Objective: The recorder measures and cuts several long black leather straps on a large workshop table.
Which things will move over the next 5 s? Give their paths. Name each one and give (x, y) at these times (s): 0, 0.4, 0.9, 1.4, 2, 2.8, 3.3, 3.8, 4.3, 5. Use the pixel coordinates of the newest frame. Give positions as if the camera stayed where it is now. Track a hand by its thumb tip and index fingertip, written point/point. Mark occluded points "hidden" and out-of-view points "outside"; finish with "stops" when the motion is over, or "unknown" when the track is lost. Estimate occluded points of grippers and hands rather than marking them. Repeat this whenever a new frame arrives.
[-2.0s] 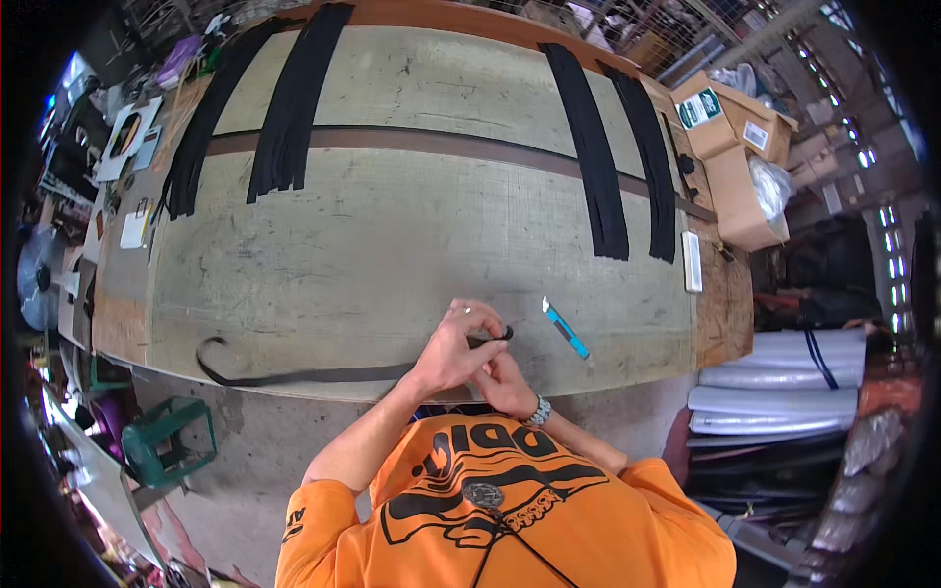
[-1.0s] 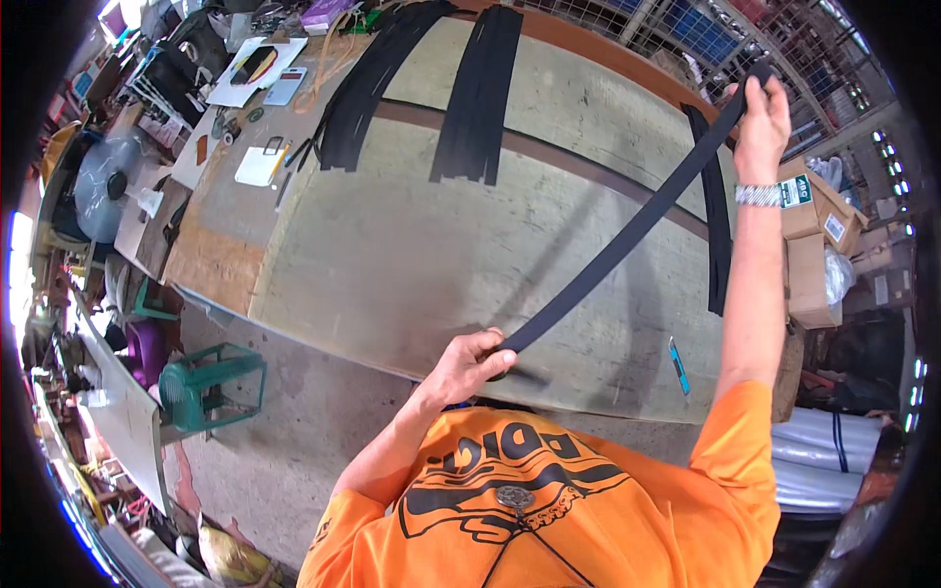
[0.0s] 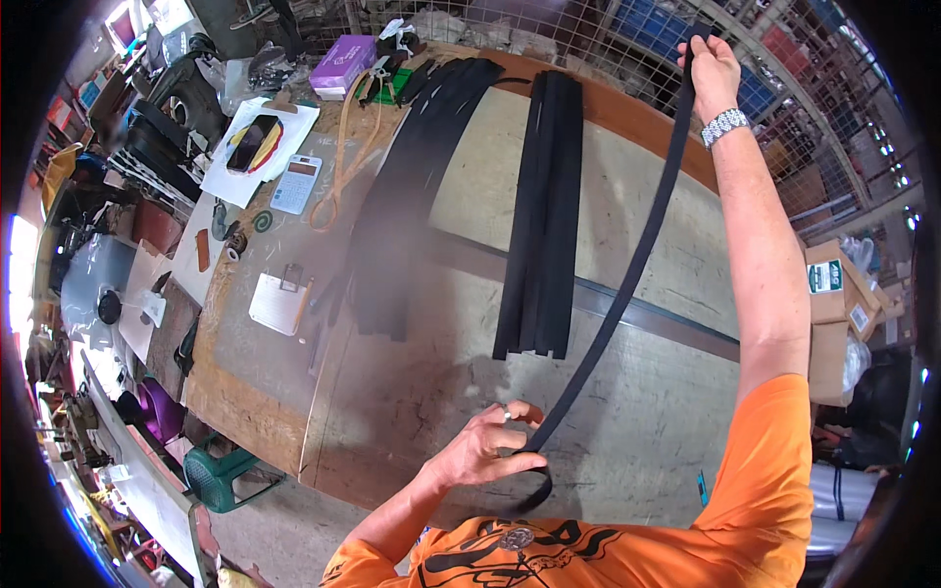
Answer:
long curling black leather strap: (641, 257) (602, 238) (588, 215) (589, 208) (501, 186) (533, 437) (663, 422) (647, 462) (662, 469) (660, 465)
left hand: (540, 457)/(532, 448) (531, 428)/(520, 417) (479, 413)/(480, 418) (484, 437)/(483, 439) (510, 306)/(515, 331) (514, 477)/(493, 470) (525, 487)/(525, 482) (573, 508)/(572, 494) (494, 441)/(493, 432) (505, 301)/(490, 284)
right hand: (692, 34)/(690, 34) (666, 31)/(662, 30) (681, 7)/(677, 7) outside (534, 123)/(542, 111) (534, 463)/(515, 440) (680, 428)/(681, 428) (634, 475)/(654, 458) (653, 492)/(658, 485) (566, 401)/(573, 391)

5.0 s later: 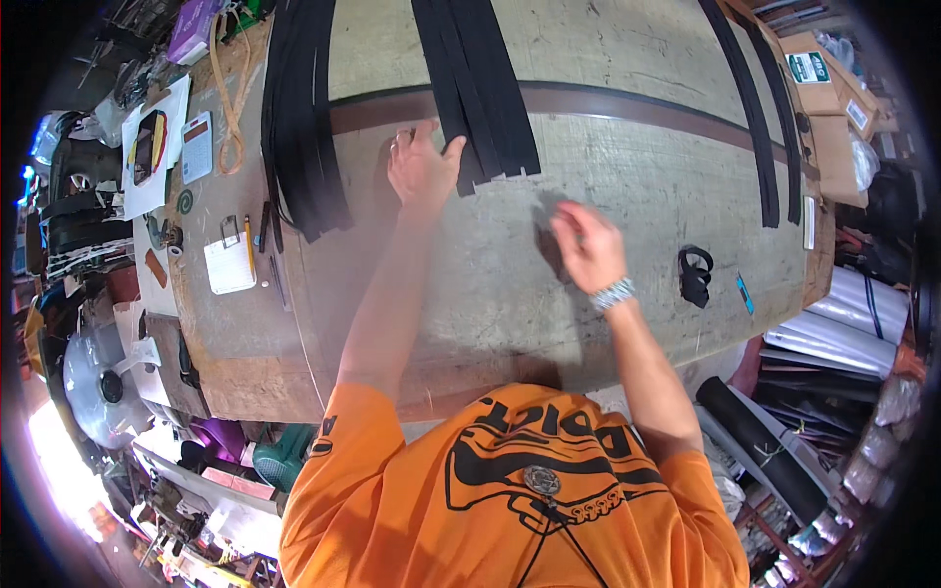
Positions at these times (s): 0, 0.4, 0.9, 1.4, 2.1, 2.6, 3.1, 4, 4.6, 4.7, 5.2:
bundle of black leather straps: (473, 71) (467, 70) (466, 64) (469, 61) (472, 61) (471, 53) (461, 47) (469, 57) stops
left hand: (450, 140)/(427, 129) (440, 153)/(414, 144) (422, 155)/(409, 148) (415, 150)/(399, 151) (409, 164)/(388, 160) (375, 163)/(356, 141) (392, 141)/(370, 138) (438, 127)/(441, 132) (451, 138)/(440, 134) (448, 139)/(439, 134) (437, 136)/(427, 135)
right hand: (559, 223)/(564, 210) (492, 168)/(512, 152) (495, 162)/(511, 161) (497, 151)/(507, 157) (498, 155)/(509, 158) (497, 153)/(505, 158) (493, 154)/(513, 163) (490, 156)/(499, 165) (477, 177)/(490, 160) (475, 185)/(484, 166) (458, 204)/(462, 189)

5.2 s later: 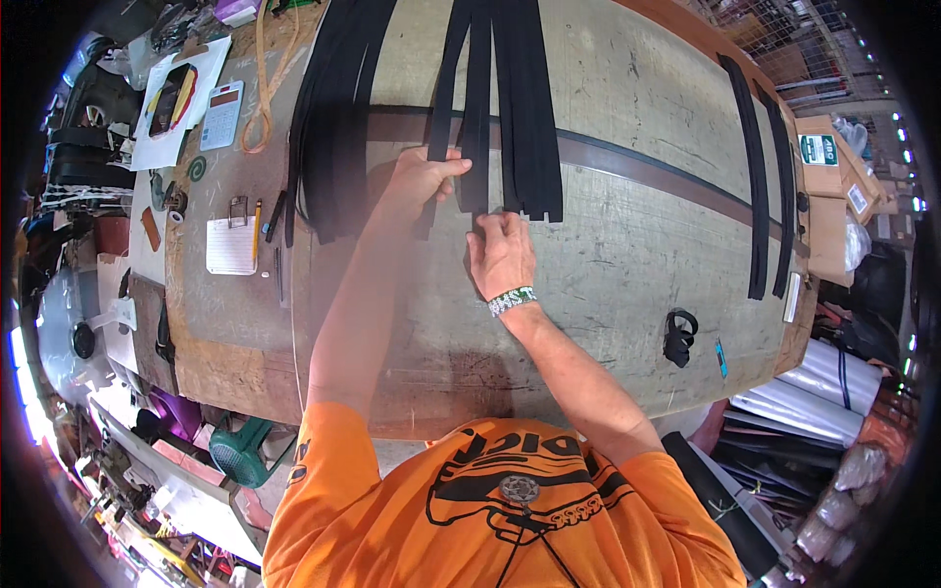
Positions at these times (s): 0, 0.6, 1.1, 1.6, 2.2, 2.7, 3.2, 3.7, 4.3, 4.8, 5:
bundle of black leather straps: (515, 91) (519, 97) (516, 97) (517, 96) (507, 103) (484, 102) (489, 101) (472, 98) (478, 93) (468, 97) (466, 96)
left hand: (469, 164)/(458, 160) (470, 173)/(468, 172) (466, 173)/(472, 169) (467, 168)/(474, 168) (479, 165)/(471, 164) (472, 164)/(467, 161) (497, 153)/(497, 154) (470, 148)/(471, 154) (479, 155)/(474, 153) (472, 167)/(471, 167) (471, 166)/(469, 166)
right hand: (475, 235)/(483, 221) (483, 210)/(488, 213) (531, 186)/(539, 184) (535, 168)/(536, 177) (519, 189)/(534, 187) (541, 171)/(539, 184) (501, 176)/(505, 180) (502, 197)/(525, 190) (482, 198)/(489, 190) (529, 202)/(549, 194) (529, 203)/(550, 194)

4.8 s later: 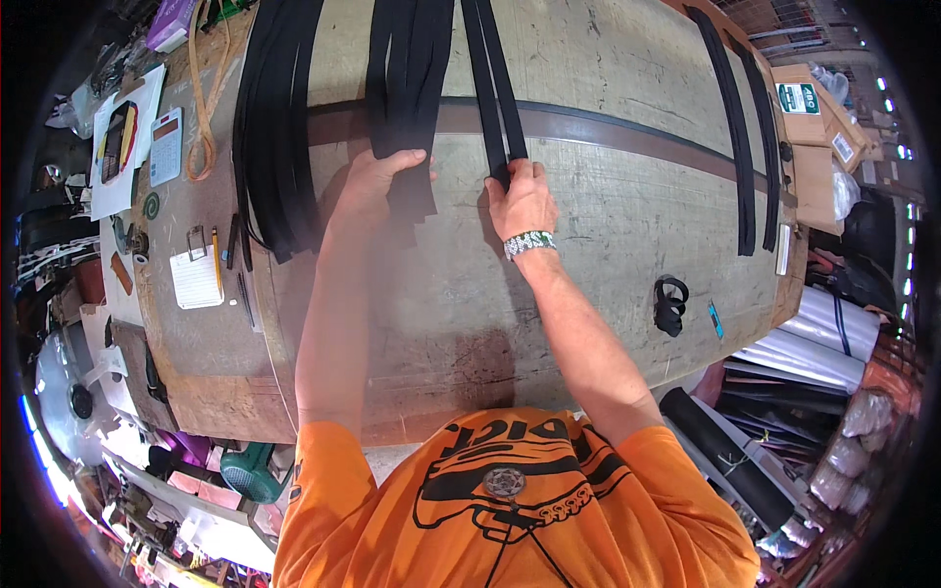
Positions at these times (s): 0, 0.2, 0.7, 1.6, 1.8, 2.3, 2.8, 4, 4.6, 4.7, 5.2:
long curling black leather strap: (670, 306) (670, 306) (670, 306) (670, 306) (670, 306) (670, 306) (670, 306) (681, 297) (794, 284) (787, 273) (788, 277)
bundle of black leather straps: (412, 81) (410, 81) (420, 69) (438, 62) (446, 73) (444, 75) (446, 38) stops
bundle of black leather straps: (738, 125) (738, 125) (738, 125) (738, 125) (738, 125) (738, 125) (738, 125) (738, 125) (738, 125) (738, 125) (714, 162)
left hand: (425, 156)/(424, 155) (423, 155)/(423, 155) (430, 150)/(433, 145) (454, 153)/(451, 146) (461, 138)/(462, 136) (435, 236)/(407, 188) (437, 239)/(424, 195) (566, 325)/(564, 304) (601, 309)/(581, 300) (648, 301)/(633, 291) (726, 216)/(712, 216)
right hand: (493, 183)/(513, 172) (493, 184)/(515, 171) (468, 171)/(491, 186) (509, 131)/(499, 149) (482, 154)/(484, 182) (490, 185)/(501, 170) (480, 222)/(490, 188) (670, 321)/(683, 302) (784, 283)/(791, 285) (775, 273)/(783, 272) (793, 268)/(795, 262)

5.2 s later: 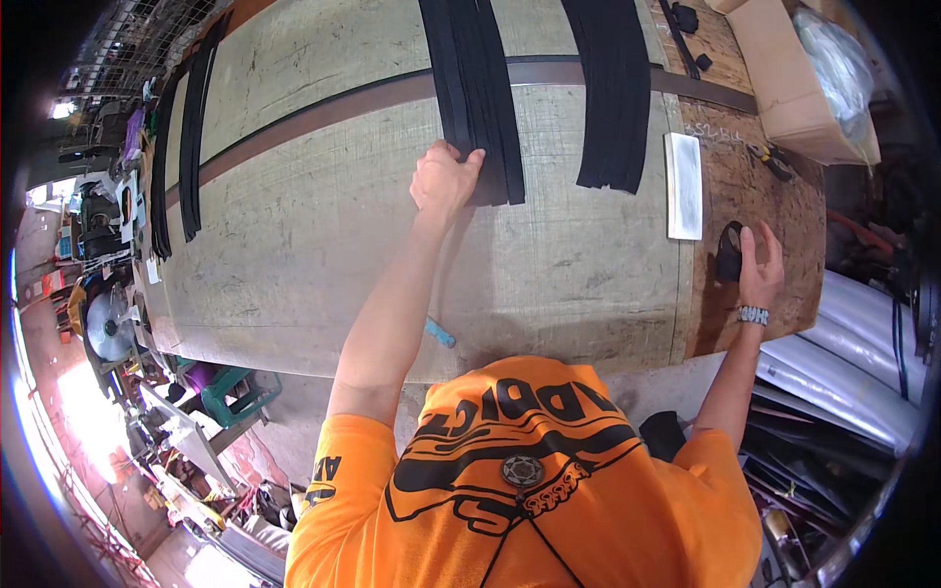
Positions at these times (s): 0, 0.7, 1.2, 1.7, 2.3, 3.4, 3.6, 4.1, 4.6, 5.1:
bundle of black leather straps: (473, 81) (485, 88) (486, 97) (490, 95) (490, 98) (488, 97) (479, 92) (476, 97) (453, 95) (446, 96)
left hand: (478, 151)/(451, 158) (442, 150)/(435, 154) (429, 158)/(421, 158) (415, 143)/(441, 162) (452, 151)/(443, 156) (452, 148)/(450, 163) (463, 147)/(451, 162) (442, 147)/(432, 156) (441, 150)/(439, 164) (435, 151)/(437, 158)
right hand: (744, 230)/(760, 220) (496, 175)/(515, 167) (505, 171)/(518, 181) (498, 185)/(524, 181) (484, 186)/(505, 178) (473, 191)/(499, 189) (443, 197)/(467, 189) (463, 203)/(482, 196) (444, 194)/(457, 194) (486, 192)/(505, 187)

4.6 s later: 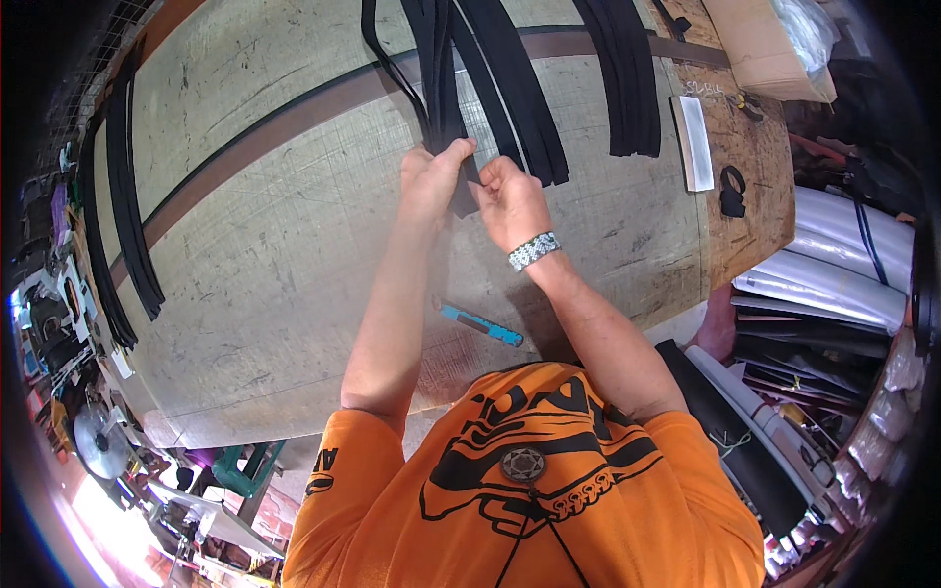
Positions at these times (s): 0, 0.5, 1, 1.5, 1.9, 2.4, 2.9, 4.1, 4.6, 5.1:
bundle of black leather straps: (456, 76) (441, 80) (450, 77) (450, 84) (448, 95) (454, 88) (459, 86) (452, 71) (440, 48) (440, 36)
left hand: (467, 140)/(461, 156) (456, 143)/(455, 150) (471, 143)/(471, 149) (471, 151)/(465, 150) (471, 147)/(459, 151) (477, 148)/(464, 152) (481, 151)/(472, 149) (489, 154)/(471, 141) (482, 149)/(465, 139) (479, 146)/(461, 143)
right hand: (471, 189)/(485, 186) (508, 177)/(527, 169) (484, 175)/(500, 173) (528, 170)/(545, 159) (525, 174)/(546, 162) (522, 173)/(543, 164) (502, 167)/(509, 175) (562, 150)/(572, 148) (548, 148)/(563, 144) (541, 144)/(555, 139)

